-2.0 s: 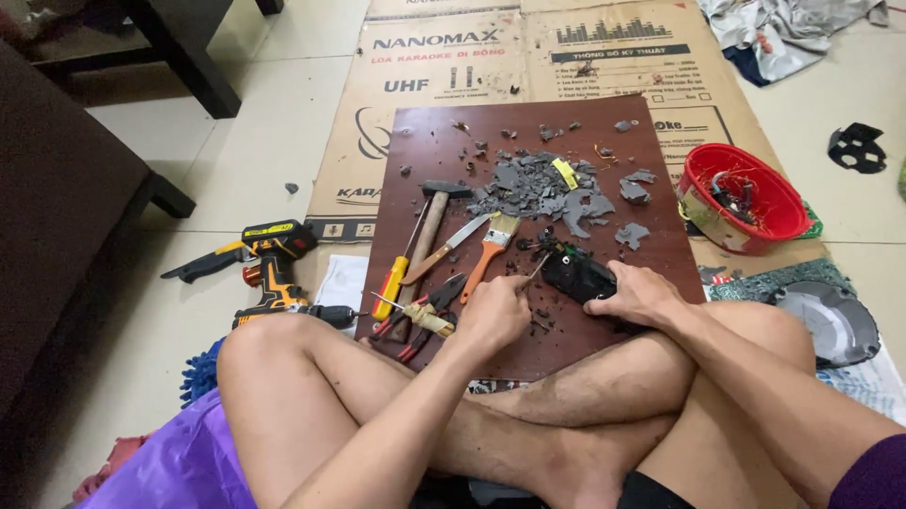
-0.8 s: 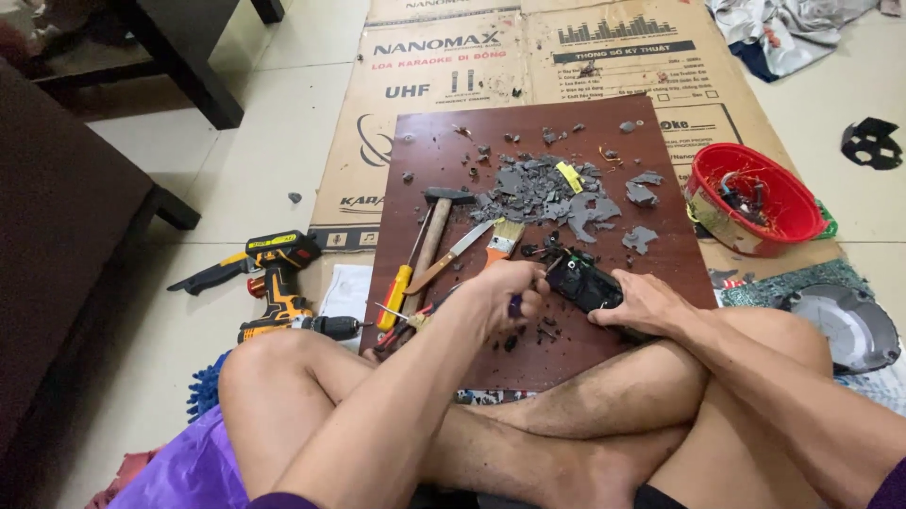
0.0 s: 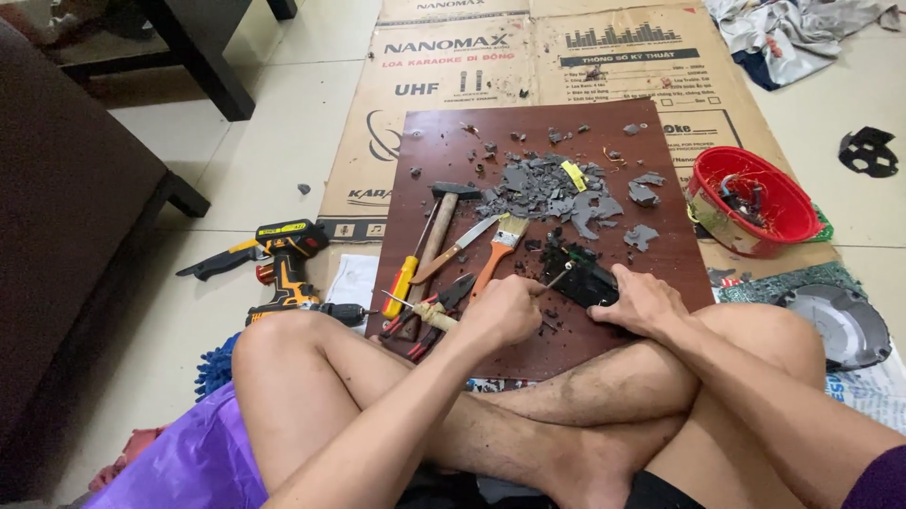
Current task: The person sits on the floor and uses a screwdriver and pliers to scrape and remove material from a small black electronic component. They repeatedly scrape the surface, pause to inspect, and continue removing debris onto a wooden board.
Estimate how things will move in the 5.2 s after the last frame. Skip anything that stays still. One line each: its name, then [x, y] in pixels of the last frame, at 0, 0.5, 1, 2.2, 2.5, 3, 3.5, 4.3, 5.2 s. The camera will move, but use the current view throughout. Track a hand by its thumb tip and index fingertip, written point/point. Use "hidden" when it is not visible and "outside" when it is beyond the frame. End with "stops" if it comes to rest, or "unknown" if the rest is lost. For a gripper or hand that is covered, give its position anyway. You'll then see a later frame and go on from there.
black electronic component: [583, 280] [579, 280] [586, 266] [586, 264] [588, 268] [607, 260] [603, 275] [584, 267] [609, 247]
blue-handled screwdriver: [546, 286] [545, 277] [544, 270] [535, 305] [555, 280] hidden hidden [570, 279] [550, 286]
left hand: [532, 301]/[541, 293] [517, 278]/[512, 287] [529, 284]/[533, 277] [529, 329]/[540, 318] [533, 308]/[547, 304] [591, 294]/[569, 298] [574, 270]/[568, 278] [562, 305]/[559, 307] [548, 297]/[549, 285]
right hand: [588, 313]/[618, 289] [595, 315]/[617, 286] [594, 308]/[621, 285] [588, 301]/[622, 284] [583, 311]/[617, 294] [590, 299]/[622, 287] [567, 310]/[593, 286] [581, 307]/[608, 290] [603, 264]/[639, 256]

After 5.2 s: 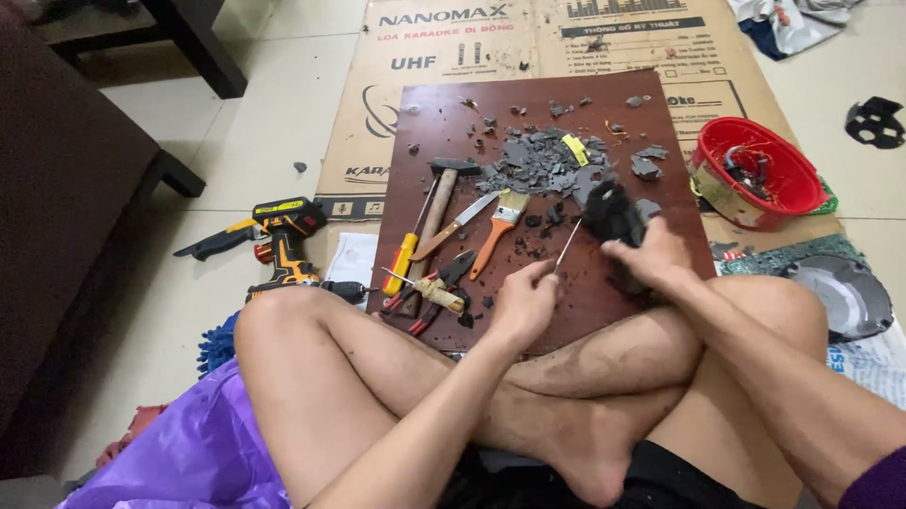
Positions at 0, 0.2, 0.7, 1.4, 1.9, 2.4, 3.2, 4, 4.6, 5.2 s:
black electronic component: [617, 226] [648, 182] [633, 221] [711, 206] [660, 219] [660, 219] [660, 219] [660, 219] [660, 219] [779, 181]
blue-handled screwdriver: [556, 264] [513, 293] [499, 296] [395, 251] stops
orange-handled paintbrush: [500, 226] [500, 226] [500, 226] [510, 220] [534, 256] [485, 316] [560, 267] [581, 178] [606, 290] [640, 291]
cream-handled screwdriver: [435, 291] [435, 291] [435, 291] [435, 291] [435, 291] [407, 244] [423, 252] [430, 259] [418, 260] [418, 260]
left hand: [553, 277]/[554, 266] [505, 319]/[511, 302] [495, 329]/[492, 305] [498, 251]/[486, 242] [536, 317]/[526, 302] [416, 258]/[410, 244] [428, 270]/[423, 256] [439, 272]/[430, 254] [576, 305]/[579, 298] [617, 290]/[612, 288]
right hand: [608, 246]/[645, 239] [645, 220]/[684, 201] [644, 251]/[671, 227] [708, 230]/[759, 219] [521, 274]/[531, 279] [504, 322]/[511, 332] [585, 266]/[585, 271] [586, 196]/[597, 197] [645, 243]/[655, 255] [732, 231]/[761, 236]

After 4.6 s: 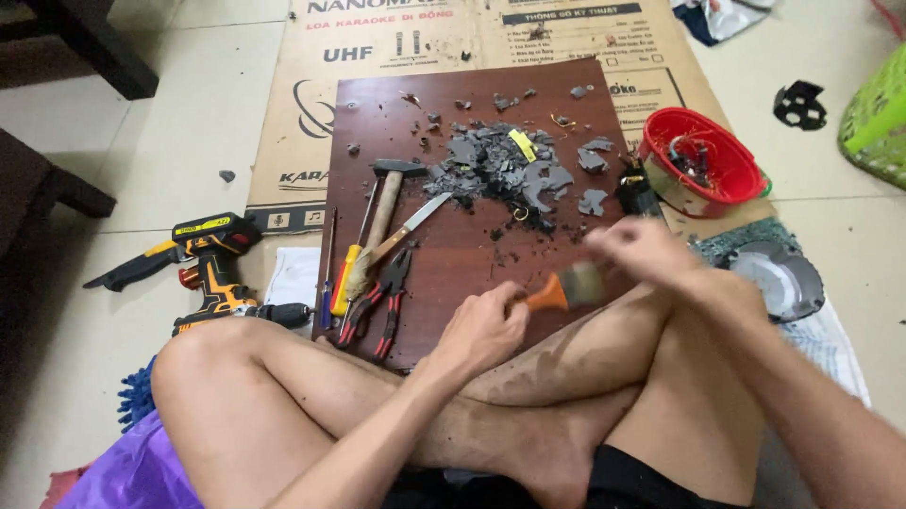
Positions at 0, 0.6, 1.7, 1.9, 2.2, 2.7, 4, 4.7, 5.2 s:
black electronic component: [638, 198] [675, 186] [642, 174] [640, 185] [641, 192] [585, 230] [565, 242] [547, 276] [546, 292]
orange-handled paintbrush: [555, 293] [588, 288] [609, 225] [544, 190] [544, 232] [452, 250] [458, 267] stops
red and black pliers: [385, 294] [385, 294] [385, 294] [385, 294] [385, 294] [385, 294] [385, 294] [391, 296] [453, 283]
cream-handled screwdriver: [360, 271] [360, 271] [360, 271] [360, 271] [360, 271] [360, 271] [363, 267] [299, 297] [299, 297]
left hand: [526, 312]/[530, 303] [566, 289]/[562, 287] [587, 232]/[582, 231] [538, 210]/[527, 210] [518, 252]/[518, 252] [436, 279]/[436, 270] [364, 287]/[348, 283] [387, 310]/[369, 298] [436, 285]/[431, 278]
right hand: [589, 239]/[600, 249] [670, 218]/[696, 220] [654, 212]/[674, 207] [651, 219]/[672, 213] [652, 228]/[674, 217] [615, 249]/[621, 230] [579, 276]/[603, 236] [580, 306]/[574, 256] [586, 315]/[566, 265]

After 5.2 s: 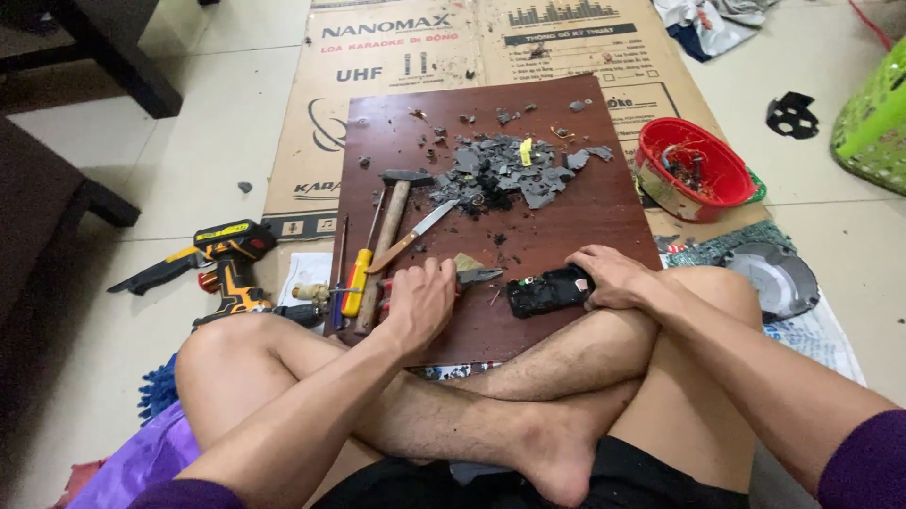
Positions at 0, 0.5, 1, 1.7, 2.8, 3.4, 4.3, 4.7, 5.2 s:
black electronic component: [549, 291] [549, 292] [547, 292] [549, 291] [548, 290] [543, 280] [545, 284] [557, 267] [567, 267]
red and black pliers: [460, 280] [482, 282] [486, 285] [497, 278] [493, 289] [496, 274] [512, 274] [507, 297] [549, 291]
small copper wire piece: hidden hidden hidden hidden hidden hidden hidden [523, 253] [563, 273]
left hand: [444, 283]/[439, 276] [478, 277]/[469, 272] [482, 284]/[473, 281] [484, 278]/[477, 268] [507, 284]/[503, 299] [488, 293]/[476, 285] [502, 291]/[486, 293] [510, 295]/[502, 297] [534, 313]/[520, 313]
right hand: [588, 312]/[568, 265] [585, 314]/[567, 267] [585, 313]/[568, 269] [586, 312]/[569, 271] [581, 304]/[570, 264] [584, 287]/[571, 251] [583, 294]/[568, 257] [573, 291]/[582, 248] [563, 285]/[567, 274]

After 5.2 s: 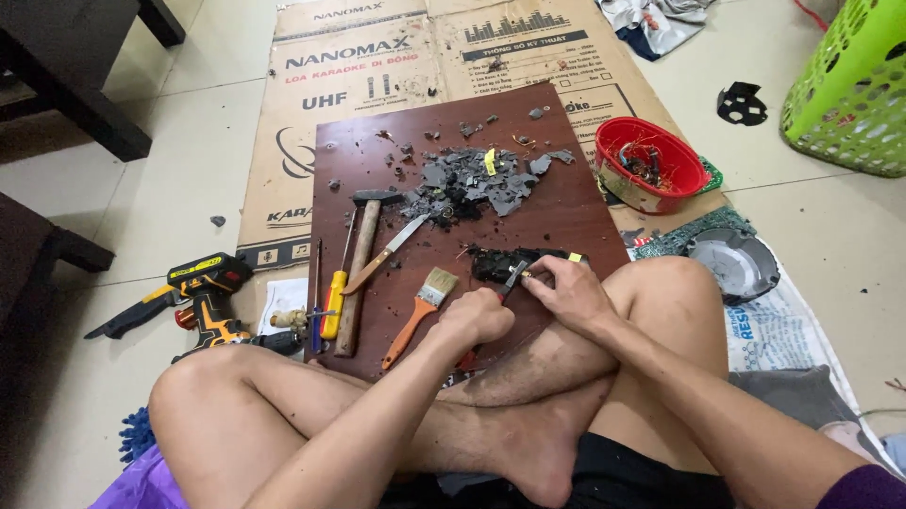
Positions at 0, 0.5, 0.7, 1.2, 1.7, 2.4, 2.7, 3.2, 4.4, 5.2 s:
black electronic component: [521, 267] [521, 267] [521, 267] [511, 267] [506, 272] [504, 274] [502, 274] [499, 278] [499, 289] [503, 281]
orange-handled paintbrush: [423, 308] [423, 308] [423, 308] [423, 308] [396, 294] [307, 283] [296, 272] stops
red and black pliers: [501, 293] [430, 297] [371, 291] [358, 298] [358, 298] [358, 298] [367, 306] stops
cream-handled screwdriver: [290, 318] [290, 318] [290, 318] [290, 318] [290, 318] [290, 318] [290, 318] hidden [464, 303] [478, 281]
small copper wire piece: [527, 274] [567, 218] [623, 154] hidden hidden hidden hidden hidden hidden hidden
left hand: [499, 316]/[488, 317] [432, 320]/[431, 320] [388, 307]/[376, 308] [410, 323]/[402, 311] [406, 316]/[399, 318] [363, 300]/[351, 290] [394, 332]/[380, 334] [283, 305]/[278, 303] [461, 313]/[466, 308] [475, 286]/[483, 287]
right hand: [527, 286]/[531, 275] [575, 216]/[568, 236] [657, 150]/[635, 175] [532, 284]/[553, 250] [531, 300]/[547, 271] [535, 295]/[547, 265] [534, 297]/[545, 269] [534, 297]/[545, 270] [518, 313]/[539, 286] [518, 309]/[539, 288]

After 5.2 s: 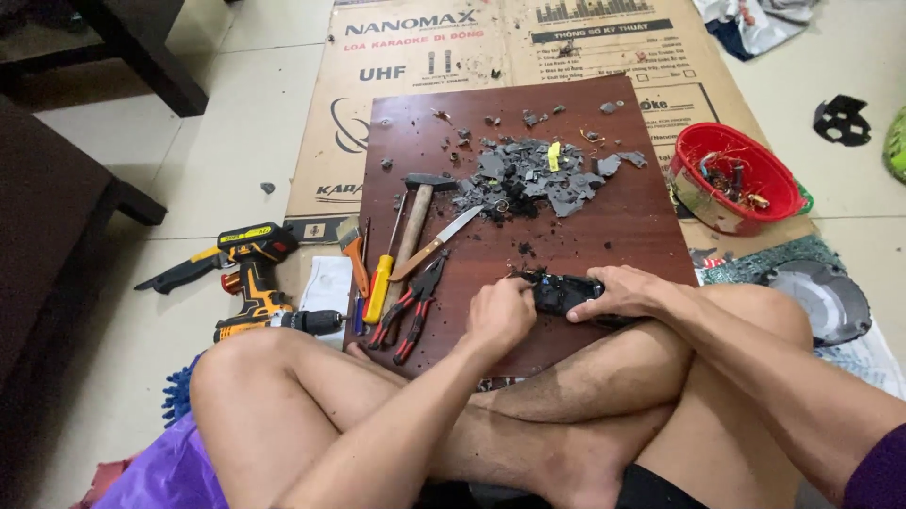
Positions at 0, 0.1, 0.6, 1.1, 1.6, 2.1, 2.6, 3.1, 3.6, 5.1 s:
red and black pliers: [415, 300] [415, 300] [415, 300] [415, 300] [415, 300] [415, 300] [415, 300] [415, 300] [415, 298] [479, 276]
cream-handled screwdriver: [528, 287] [526, 288] [517, 293] hidden hidden hidden [510, 288] [501, 291] [476, 358] [476, 358]
left hand: [528, 293]/[534, 295] [528, 268]/[530, 268] [517, 300]/[520, 303] [520, 287]/[519, 290] [520, 293]/[514, 291] [525, 283]/[512, 286] [506, 304]/[512, 299] [508, 299]/[506, 297] [406, 320]/[397, 304] [472, 273]/[465, 263]

